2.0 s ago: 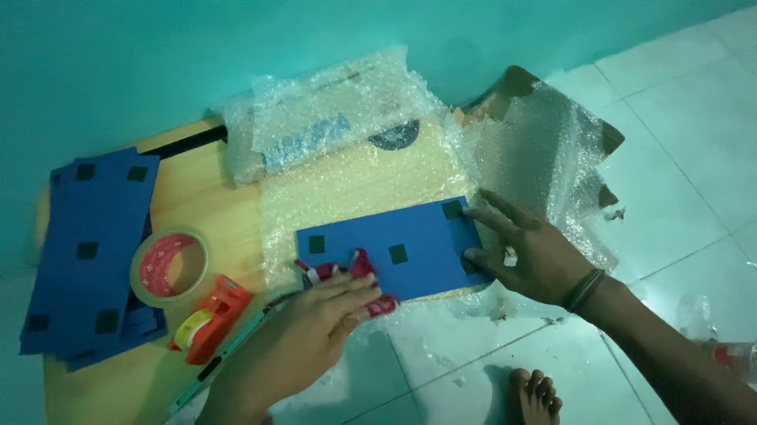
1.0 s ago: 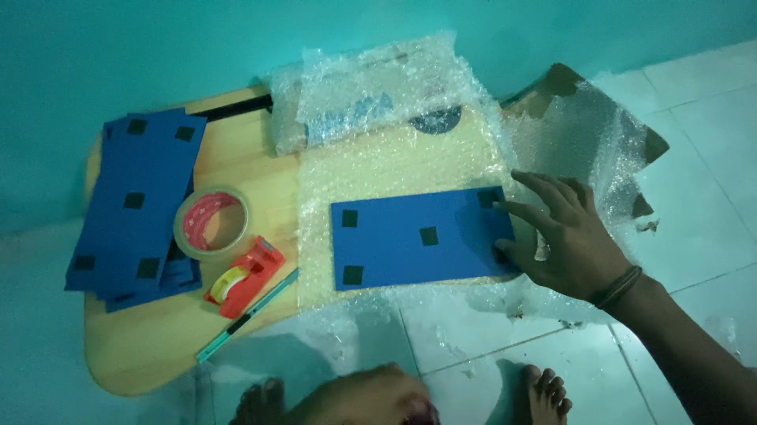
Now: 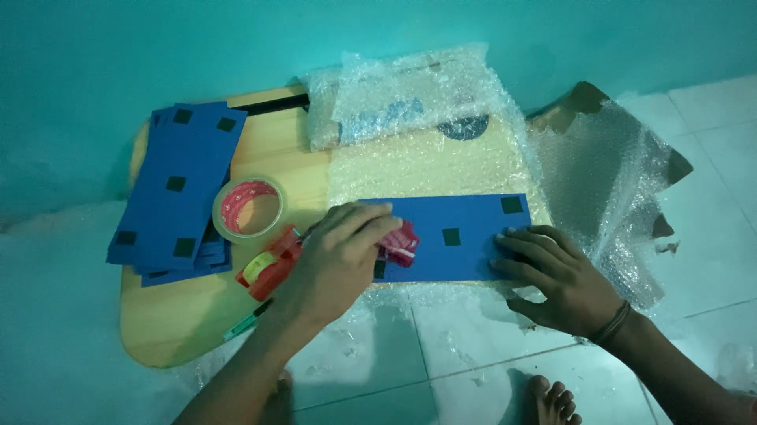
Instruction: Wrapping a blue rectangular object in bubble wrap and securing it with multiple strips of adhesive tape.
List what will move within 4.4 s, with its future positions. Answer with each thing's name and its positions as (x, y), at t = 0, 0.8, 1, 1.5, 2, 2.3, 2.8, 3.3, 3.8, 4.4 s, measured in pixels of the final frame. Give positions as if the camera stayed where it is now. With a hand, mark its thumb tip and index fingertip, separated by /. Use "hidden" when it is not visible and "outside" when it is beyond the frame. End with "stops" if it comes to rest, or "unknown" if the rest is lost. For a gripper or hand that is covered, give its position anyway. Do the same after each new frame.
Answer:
red and white checked cloth: (388, 242) (298, 123) (290, 123) (270, 141) stops
left hand: (376, 233)/(405, 217) (291, 129)/(299, 108) (296, 142)/(289, 97) (415, 341)/(434, 284) (405, 288)/(417, 272) (415, 257)/(417, 261) (414, 263)/(420, 249) (408, 271)/(414, 256) (405, 268)/(408, 251) (409, 264)/(400, 246)
right hand: (505, 293)/(493, 262) (518, 304)/(497, 262) (507, 306)/(501, 273) (513, 292)/(511, 274) (545, 297)/(518, 275) (533, 265)/(522, 250) (500, 314)/(516, 284) (534, 269)/(546, 261) (527, 331)/(538, 311) (519, 288)/(507, 285)

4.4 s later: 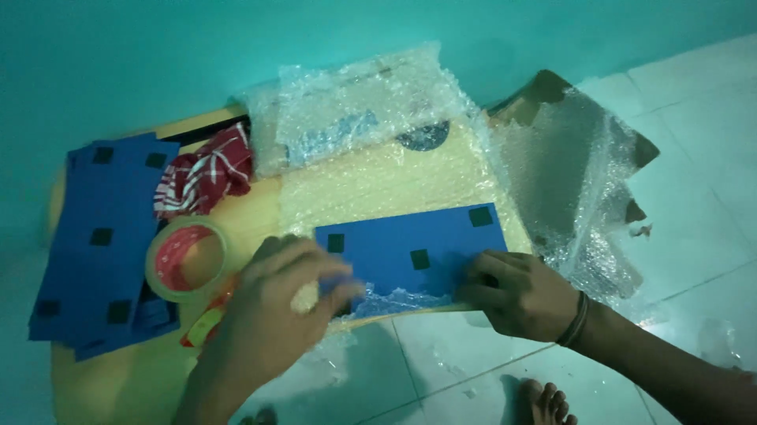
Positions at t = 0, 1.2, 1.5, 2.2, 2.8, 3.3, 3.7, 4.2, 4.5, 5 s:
red tape dispenser: (208, 322) (208, 322) (208, 322) (208, 322) (208, 322) (208, 322) (208, 322) (208, 322) (208, 322) (212, 306)
bubble wrap sheet: (390, 203) (386, 203) (386, 202) (385, 198) (381, 196) (376, 199) (379, 196) (374, 199) (388, 196) (385, 197)
left hand: (360, 294)/(348, 277) (307, 286)/(318, 259) (289, 315)/(301, 295) (284, 323)/(272, 312) (273, 315)/(280, 286) (358, 331)/(340, 328) (353, 297)/(342, 286) (292, 321)/(286, 316) (240, 322)/(188, 290) (227, 336)/(182, 316)
right hand: (481, 296)/(468, 296) (431, 294)/(441, 254) (431, 293)/(439, 254) (434, 293)/(441, 247) (436, 290)/(443, 247) (432, 290)/(437, 244) (438, 290)/(439, 241) (439, 293)/(442, 240) (433, 290)/(438, 240) (433, 289)/(438, 235)

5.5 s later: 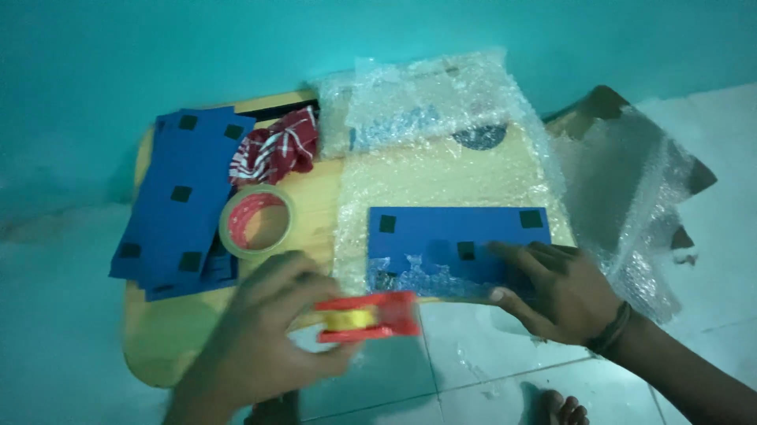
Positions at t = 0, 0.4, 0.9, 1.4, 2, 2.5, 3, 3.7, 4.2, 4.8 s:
red tape dispenser: (364, 318) (433, 297) (416, 282) (402, 277) (403, 277) (401, 276) (406, 284) (307, 267) (238, 311) (266, 304)
strip of clear tape: hidden hidden hidden hidden hidden hidden (454, 305) (464, 280) (450, 289) (421, 307)
left hand: (349, 356)/(344, 302) (401, 319)/(404, 284) (389, 307)/(399, 270) (372, 311)/(372, 254) (363, 308)/(363, 247) (359, 306)/(364, 245) (374, 314)/(371, 247) (287, 307)/(272, 241) (215, 349)/(208, 302) (417, 333)/(414, 284)
right hand: (497, 292)/(493, 245) (470, 317)/(461, 276) (441, 317)/(445, 304) (465, 308)/(480, 320) (460, 307)/(473, 311) (455, 308)/(469, 315) (455, 311)/(474, 318) (495, 298)/(475, 282) (459, 307)/(450, 294) (426, 323)/(418, 314)

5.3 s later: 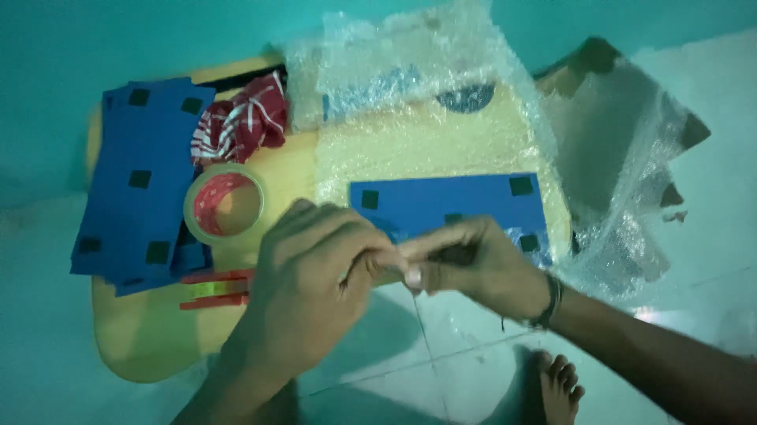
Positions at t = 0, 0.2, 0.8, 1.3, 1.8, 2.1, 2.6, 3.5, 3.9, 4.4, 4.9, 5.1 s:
red tape dispenser: (220, 289) (220, 289) (220, 289) (220, 289) (220, 289) (220, 289) (220, 289) (220, 289) (220, 289) (220, 289) (223, 282) (238, 286)
strip of clear tape: (401, 262) (377, 245) (358, 245) (365, 240) (369, 242) (372, 242) (372, 234) (364, 233) (360, 223) stops
left hand: (393, 252)/(393, 258) (364, 252)/(348, 250) (346, 236)/(335, 255) (346, 231)/(346, 249) (358, 233)/(343, 247) (362, 224)/(340, 241) (362, 214)/(348, 234) (368, 218)/(371, 187) (358, 202)/(359, 170) (363, 208)/(363, 184) (215, 316)/(217, 262) (240, 311)/(239, 258)
right hand: (414, 281)/(400, 257) (401, 266)/(401, 238) (380, 248)/(391, 229) (380, 251)/(373, 226) (381, 248)/(377, 245) (372, 246)/(374, 243) (372, 244)/(385, 239) (375, 246)/(401, 245) (376, 242)/(401, 242) (413, 217)/(415, 207) (426, 226)/(416, 207) (376, 252)/(365, 237)

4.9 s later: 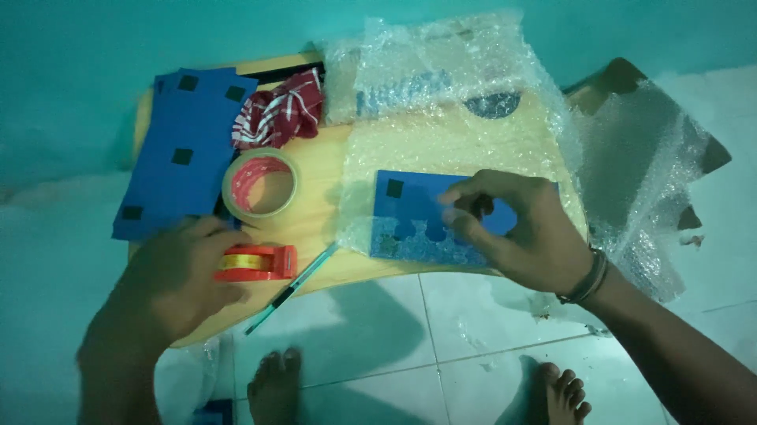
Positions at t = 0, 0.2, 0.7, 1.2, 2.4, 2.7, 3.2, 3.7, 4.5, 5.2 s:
red tape dispenser: (254, 263) (277, 263) (358, 271) (365, 253) (394, 262) (390, 261) (230, 243) (231, 256) (245, 288) (245, 288)
strip of clear tape: hidden hidden hidden hidden (448, 274) (447, 272) (482, 241) (476, 244) (477, 255) (460, 241)
left hand: (238, 298)/(244, 248) (266, 294)/(270, 243) (329, 295)/(348, 246) (347, 282)/(361, 229) (371, 288)/(381, 233) (363, 282)/(372, 230) (213, 278)/(208, 233) (238, 302)/(211, 237) (460, 248)/(470, 242) (442, 237)/(436, 245)
right hand: (452, 225)/(443, 206) (405, 244)/(393, 231) (393, 315)/(392, 264) (408, 256)/(401, 271) (451, 285)/(467, 288) (442, 284)/(454, 286) (483, 260)/(484, 247) (477, 258)/(474, 239) (473, 268)/(485, 180) (454, 266)/(476, 235)

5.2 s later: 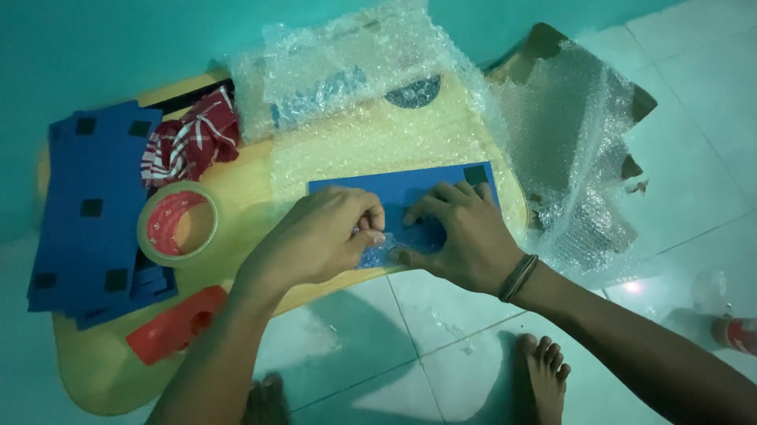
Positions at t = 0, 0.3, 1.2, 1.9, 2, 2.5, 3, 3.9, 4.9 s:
red tape dispenser: (176, 325) (176, 325) (176, 325) (176, 325) (176, 325) (179, 301) (291, 316) (312, 317) (296, 297)
strip of clear tape: (380, 237) (391, 231) (387, 217) (358, 229) stops
left hand: (372, 234)/(366, 244) (383, 224)/(379, 227) (382, 205)/(378, 184) (183, 278)/(167, 263) (168, 323)/(144, 283) (143, 376)/(147, 311) (275, 369)/(287, 297) (311, 348)/(324, 288) (284, 331)/(291, 271)
right hand: (395, 259)/(414, 224) (399, 259)/(410, 226) (399, 264)/(411, 206) (383, 218)/(407, 190) (385, 203)/(404, 190) (381, 216)/(395, 195) (334, 359)/(302, 309) (357, 319)/(366, 315) (375, 292)/(381, 291)

